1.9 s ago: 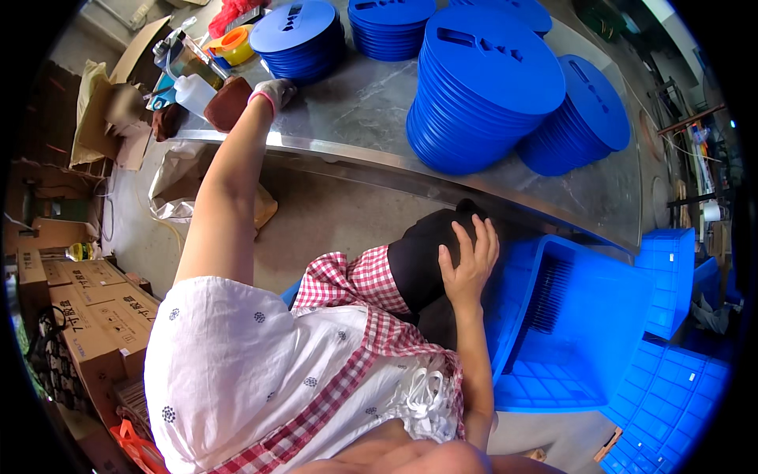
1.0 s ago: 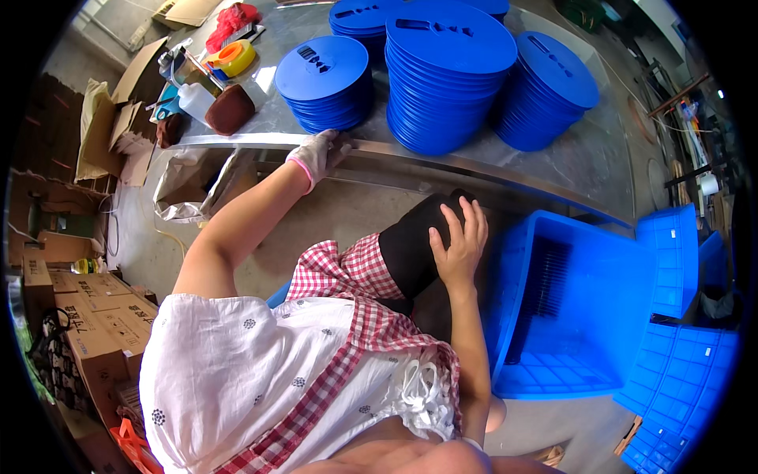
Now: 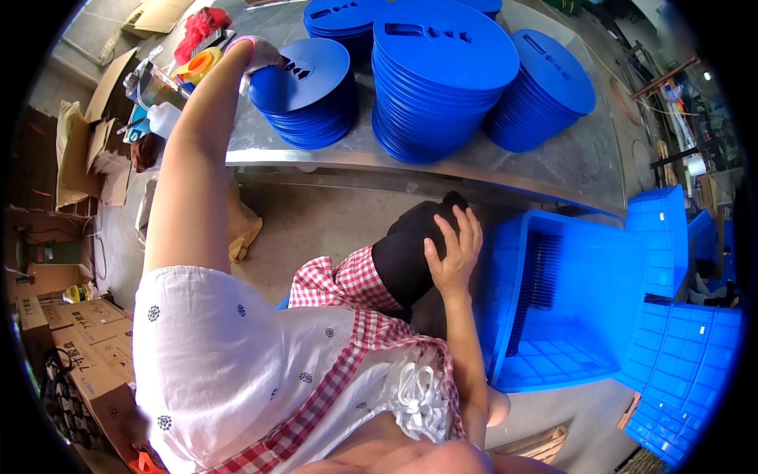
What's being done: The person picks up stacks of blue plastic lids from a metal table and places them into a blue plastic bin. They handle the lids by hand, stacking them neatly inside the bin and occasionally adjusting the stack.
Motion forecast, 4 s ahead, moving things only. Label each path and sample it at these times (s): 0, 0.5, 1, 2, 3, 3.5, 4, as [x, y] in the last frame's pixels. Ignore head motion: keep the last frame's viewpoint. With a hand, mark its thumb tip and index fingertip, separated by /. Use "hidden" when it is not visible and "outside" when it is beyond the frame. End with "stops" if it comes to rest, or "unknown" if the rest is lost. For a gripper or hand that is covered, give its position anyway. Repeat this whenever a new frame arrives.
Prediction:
stack of blue plastic lids: [301, 81] [291, 84] [249, 97] [498, 293] [536, 349] [531, 336] [516, 313]
left hand: [277, 70]/[278, 74] [271, 66]/[265, 63] [229, 70]/[252, 50] [490, 275]/[493, 259] [543, 333]/[521, 346] [532, 320]/[513, 335] [528, 348]/[511, 352]
right hand: [429, 239]/[439, 218] [429, 238]/[438, 217] [428, 234]/[438, 213] [529, 356]/[551, 322] [559, 351]/[559, 341] [552, 332]/[549, 326] [541, 304]/[542, 309]

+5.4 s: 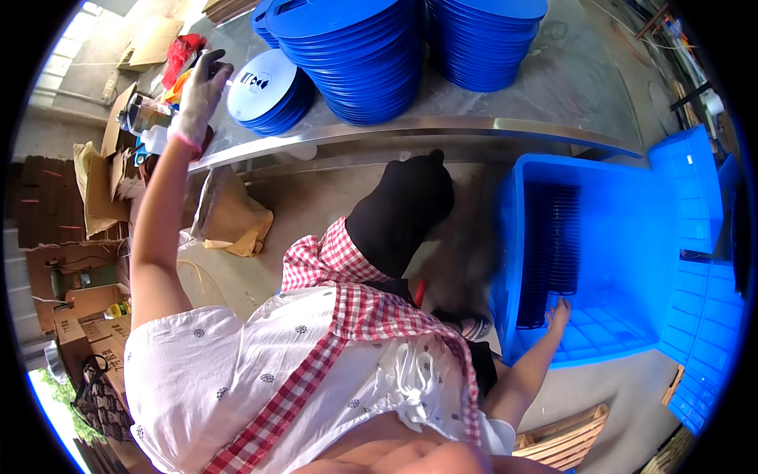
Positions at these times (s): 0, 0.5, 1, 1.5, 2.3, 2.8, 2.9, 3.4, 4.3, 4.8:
stack of blue plastic lids: [270, 92] [270, 92] [270, 92] [277, 107] [276, 115] [277, 111] [267, 116] [241, 118] [274, 105] [245, 124]
left hand: [227, 71]/[224, 58] [216, 76]/[218, 80] [215, 81]/[217, 85] [211, 87]/[214, 92] [232, 91]/[235, 94] [251, 103]/[251, 102] [254, 105]/[253, 104] [241, 95]/[246, 93] [264, 92]/[270, 86] [256, 95]/[253, 76]
right hand: [559, 295]/[563, 296] [550, 291]/[554, 297] [559, 291]/[554, 291] [567, 293]/[566, 292] [556, 305]/[561, 297] [543, 310]/[549, 303] [540, 307]/[546, 301] [538, 307]/[543, 300] [532, 305]/[533, 299] [531, 297]/[532, 290]

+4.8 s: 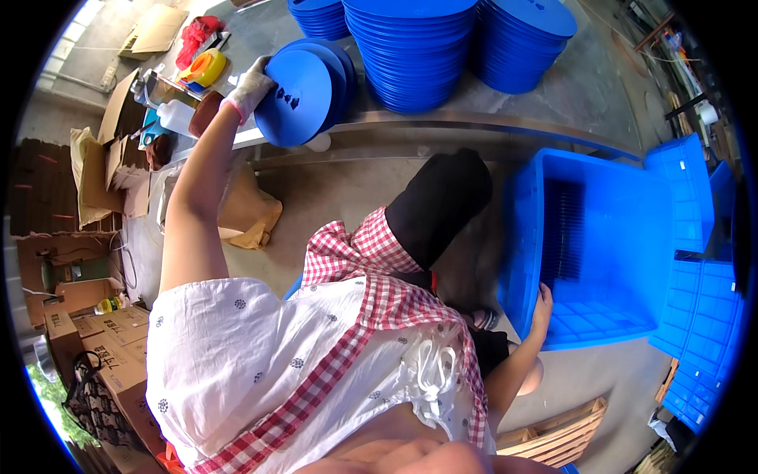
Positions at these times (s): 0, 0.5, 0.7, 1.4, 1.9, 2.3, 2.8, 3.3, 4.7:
stack of blue plastic lids: [302, 91] [390, 171] [481, 199] [449, 227] [460, 239] [483, 251] [477, 245] [502, 261] [506, 266]
left hand: [283, 77]/[281, 58] [348, 132]/[363, 109] [439, 162]/[457, 149] [462, 214]/[485, 207] [483, 226]/[503, 218] [488, 235]/[506, 227] [488, 237]/[507, 230] [502, 250]/[520, 240] [513, 248]/[519, 245]
right hand: [539, 289]/[538, 283] [559, 273]/[562, 261] [546, 283]/[567, 239] [561, 297]/[574, 272] [569, 326]/[579, 290] [569, 322]/[580, 294] [576, 324]/[586, 300] [525, 309]/[569, 283] [562, 313]/[569, 289]

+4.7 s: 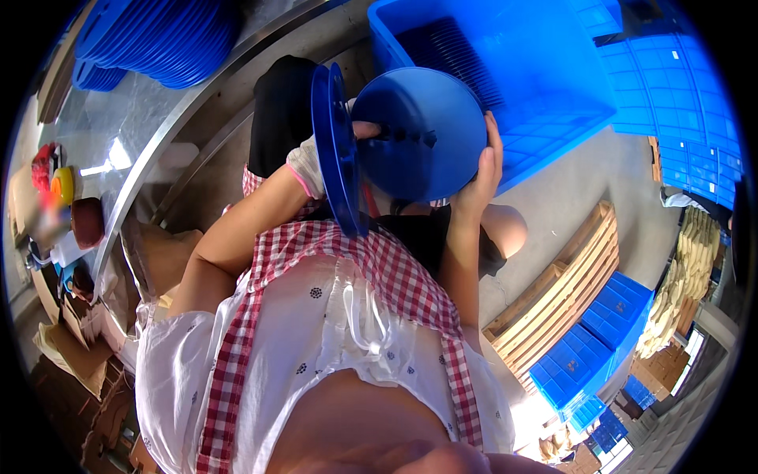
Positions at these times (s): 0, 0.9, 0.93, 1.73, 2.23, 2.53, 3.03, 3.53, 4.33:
stack of blue plastic lids: [403, 137] [251, 175] [244, 178] [237, 194] [226, 207] [221, 196] [261, 149] [322, 142] [329, 135]
round blue plastic lid: hidden hidden hidden [386, 99] [160, 141] [133, 128] stops
left hand: [383, 116]/[393, 109] [261, 142]/[267, 103] [255, 148]/[262, 108] [249, 173]/[255, 140] [243, 214]/[239, 193] [237, 199]/[236, 189] [269, 157]/[274, 140] [316, 133]/[323, 115] [346, 123]/[356, 105]
right hand: [493, 147]/[485, 118] [368, 147]/[382, 108] [361, 150]/[374, 115] [456, 93]/[437, 80] [196, 103]/[189, 92] [218, 97]/[214, 70] [397, 146]/[423, 77] [492, 150]/[501, 115] [506, 141]/[518, 111]

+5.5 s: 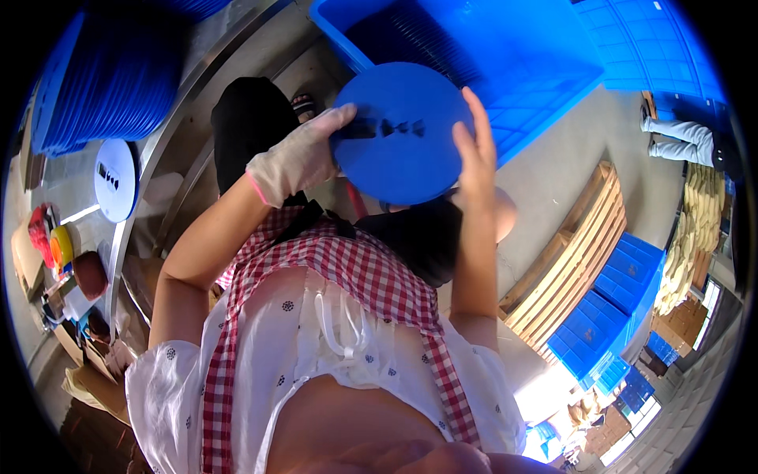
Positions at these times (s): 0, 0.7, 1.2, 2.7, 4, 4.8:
stack of blue plastic lids: [402, 133] [500, 129] [477, 119] [442, 97] [442, 97] hidden
round blue plastic lid: [115, 179] [115, 179] [115, 179] [115, 179] [166, 202] [359, 153]
left hand: [359, 106]/[376, 110] [472, 120]/[473, 148] [455, 126]/[467, 147] [110, 175]/[99, 169] [165, 181]/[149, 141] [286, 157]/[287, 112]
right hand: [458, 122]/[468, 92] [514, 106]/[507, 102] [480, 99]/[482, 97] outside [336, 174]/[315, 133] [437, 142]/[427, 116]

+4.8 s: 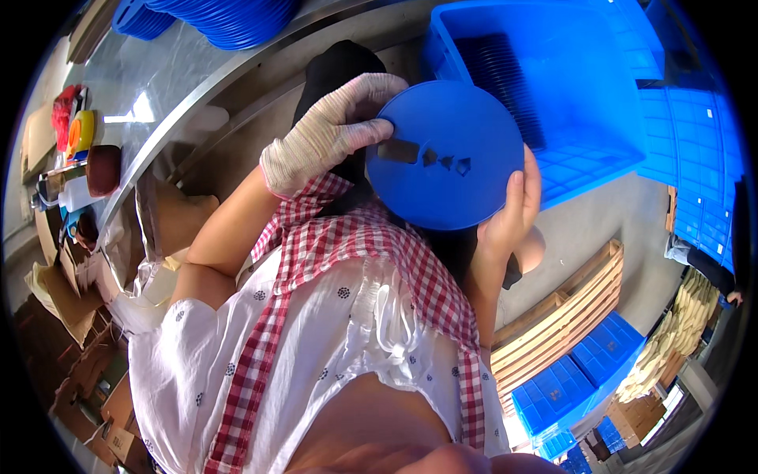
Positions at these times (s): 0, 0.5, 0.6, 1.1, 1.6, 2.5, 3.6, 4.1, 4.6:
round blue plastic lid: [445, 155] [439, 163] [425, 167] [437, 173] [434, 171] [393, 196] [388, 208] [423, 155] [467, 116]
left hand: [394, 129]/[406, 89] [407, 136]/[405, 128] [412, 116]/[408, 120] [395, 152]/[405, 137] [385, 138]/[406, 130] [394, 167]/[400, 143] [407, 152]/[411, 149] [376, 150]/[390, 122] [456, 92]/[448, 68]
right hand: [521, 172]/[518, 146] [508, 168]/[508, 141] [487, 169]/[495, 141] [518, 158]/[490, 139] [517, 152]/[483, 140] [456, 152]/[431, 172] [448, 159]/[423, 178] [506, 141]/[472, 130] [567, 131]/[533, 107]

